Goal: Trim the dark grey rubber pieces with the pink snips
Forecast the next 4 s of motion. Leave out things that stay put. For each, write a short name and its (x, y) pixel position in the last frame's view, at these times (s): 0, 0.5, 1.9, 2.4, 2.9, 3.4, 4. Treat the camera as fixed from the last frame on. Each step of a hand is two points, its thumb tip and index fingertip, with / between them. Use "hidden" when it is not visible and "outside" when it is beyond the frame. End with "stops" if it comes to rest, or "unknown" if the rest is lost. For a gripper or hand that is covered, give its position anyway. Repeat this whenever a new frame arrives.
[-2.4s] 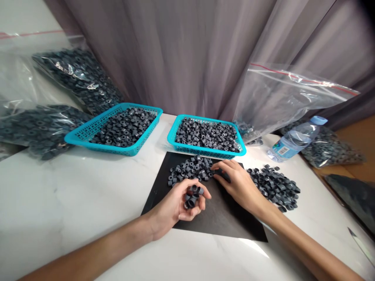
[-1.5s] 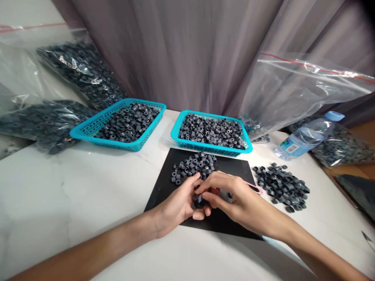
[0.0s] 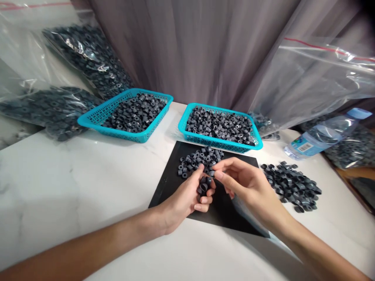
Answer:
dark grey rubber piece: hidden hidden hidden (218, 167) (217, 172) (215, 181) hidden
left hand: (206, 165)/(212, 184) (203, 157)/(215, 188) (214, 162)/(221, 175) (219, 169)/(215, 179) (218, 166)/(222, 176) (215, 170)/(220, 180) (213, 173)/(222, 176)
right hand: (218, 171)/(214, 169) (203, 195)/(191, 191) (216, 177)/(212, 172) (226, 165)/(222, 164) (220, 174)/(215, 169) (220, 181)/(215, 177) (221, 185)/(210, 178)

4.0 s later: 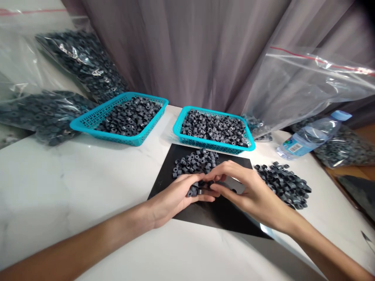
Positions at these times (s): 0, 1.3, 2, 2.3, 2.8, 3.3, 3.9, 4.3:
handful of dark grey rubber pieces: (195, 189) (196, 187) (196, 186) (197, 187) (196, 188) (200, 204) (200, 196) (193, 200)
left hand: (207, 175)/(216, 178) (200, 173)/(207, 179) (203, 173)/(210, 180) (204, 172)/(211, 181) (206, 174)/(211, 183) (219, 190)/(210, 209) (211, 181)/(216, 196) (205, 183)/(211, 194)
right hand: (214, 187)/(204, 181) (209, 184)/(202, 188) (210, 181)/(206, 174) (215, 177)/(211, 169) (213, 182)/(208, 175) (209, 180)/(203, 175) (213, 185)/(210, 184) (205, 196)/(198, 195)

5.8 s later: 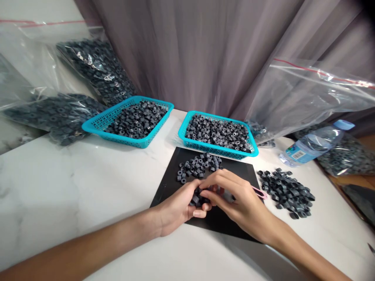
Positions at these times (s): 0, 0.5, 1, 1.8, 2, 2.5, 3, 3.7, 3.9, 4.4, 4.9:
handful of dark grey rubber pieces: (199, 198) (199, 196) (201, 194) (204, 191) (204, 191) (205, 197) (203, 194) (204, 197) (206, 201) (205, 195) (206, 198)
left hand: (206, 182)/(212, 193) (208, 181)/(214, 192) (210, 179)/(213, 188) (212, 173)/(211, 188) (212, 175)/(210, 190) (212, 177)/(209, 192) (210, 174)/(211, 189) (212, 177)/(209, 192) (216, 182)/(211, 197) (214, 176)/(210, 191) (215, 177)/(216, 193)
right hand: (206, 193)/(199, 190) (210, 185)/(204, 184) (215, 186)/(210, 187) (217, 186)/(213, 188) (218, 189)/(210, 188) (216, 188)/(210, 190) (213, 188)/(209, 179) (218, 184)/(214, 184) (219, 183)/(217, 185) (227, 174)/(228, 180) (225, 179)/(223, 184)

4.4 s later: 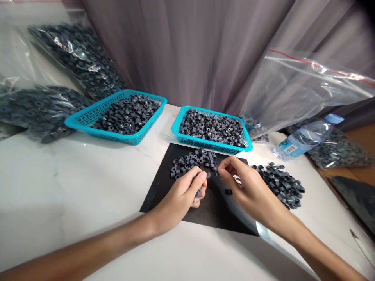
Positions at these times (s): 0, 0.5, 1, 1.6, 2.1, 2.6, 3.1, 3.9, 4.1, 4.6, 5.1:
left hand: (207, 172)/(204, 188) (208, 174)/(209, 190) (201, 178)/(205, 188) (203, 177)/(211, 190) (202, 182)/(203, 187) (204, 178)/(205, 191) (202, 181)/(205, 191) (206, 181)/(209, 196) (209, 186)/(212, 202) (212, 186)/(219, 193) (208, 183)/(211, 190)
right hand: (220, 170)/(221, 177) (218, 176)/(216, 181) (209, 189)/(204, 198) (212, 187)/(208, 185) (202, 191)/(195, 192) (198, 201)/(198, 202) (203, 190)/(204, 195) (213, 172)/(212, 165) (211, 170)/(210, 166) (212, 166)/(208, 169) (217, 181)/(216, 187)

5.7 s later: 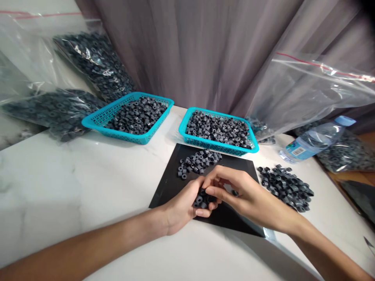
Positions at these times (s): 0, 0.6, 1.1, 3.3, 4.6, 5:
handful of dark grey rubber pieces: (203, 199) (206, 196) (205, 199) hidden (191, 177) (196, 192)
right hand: (208, 188)/(205, 192) (209, 183)/(205, 183) (207, 200)/(200, 199) (207, 197)/(208, 199) (212, 183)/(208, 182) (207, 188)/(203, 185)

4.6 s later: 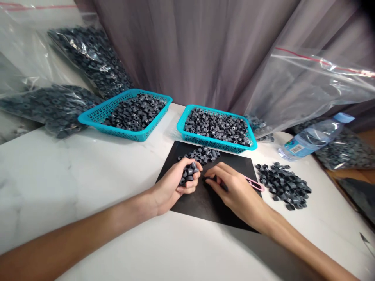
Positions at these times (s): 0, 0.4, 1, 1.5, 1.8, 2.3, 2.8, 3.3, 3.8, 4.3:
handful of dark grey rubber pieces: (188, 174) (193, 189) (197, 188) (195, 192) (201, 196) (205, 209) (205, 208) (196, 189) (196, 192) (195, 189)
left hand: (197, 161)/(200, 169) (205, 173)/(209, 181) (207, 171)/(214, 185) (206, 177)/(210, 180) (216, 178)/(215, 195) (223, 201)/(210, 214) (221, 199)/(212, 215) (201, 175)/(206, 185) (202, 175)/(205, 184) (203, 173)/(205, 179)
right hand: (209, 180)/(205, 180) (203, 185)/(199, 182) (221, 166)/(219, 167) (204, 185)/(198, 184) (213, 167)/(210, 169) (177, 182)/(175, 172) (185, 174)/(184, 176) (207, 176)/(204, 176) (201, 181)/(191, 182) (204, 178)/(196, 170)

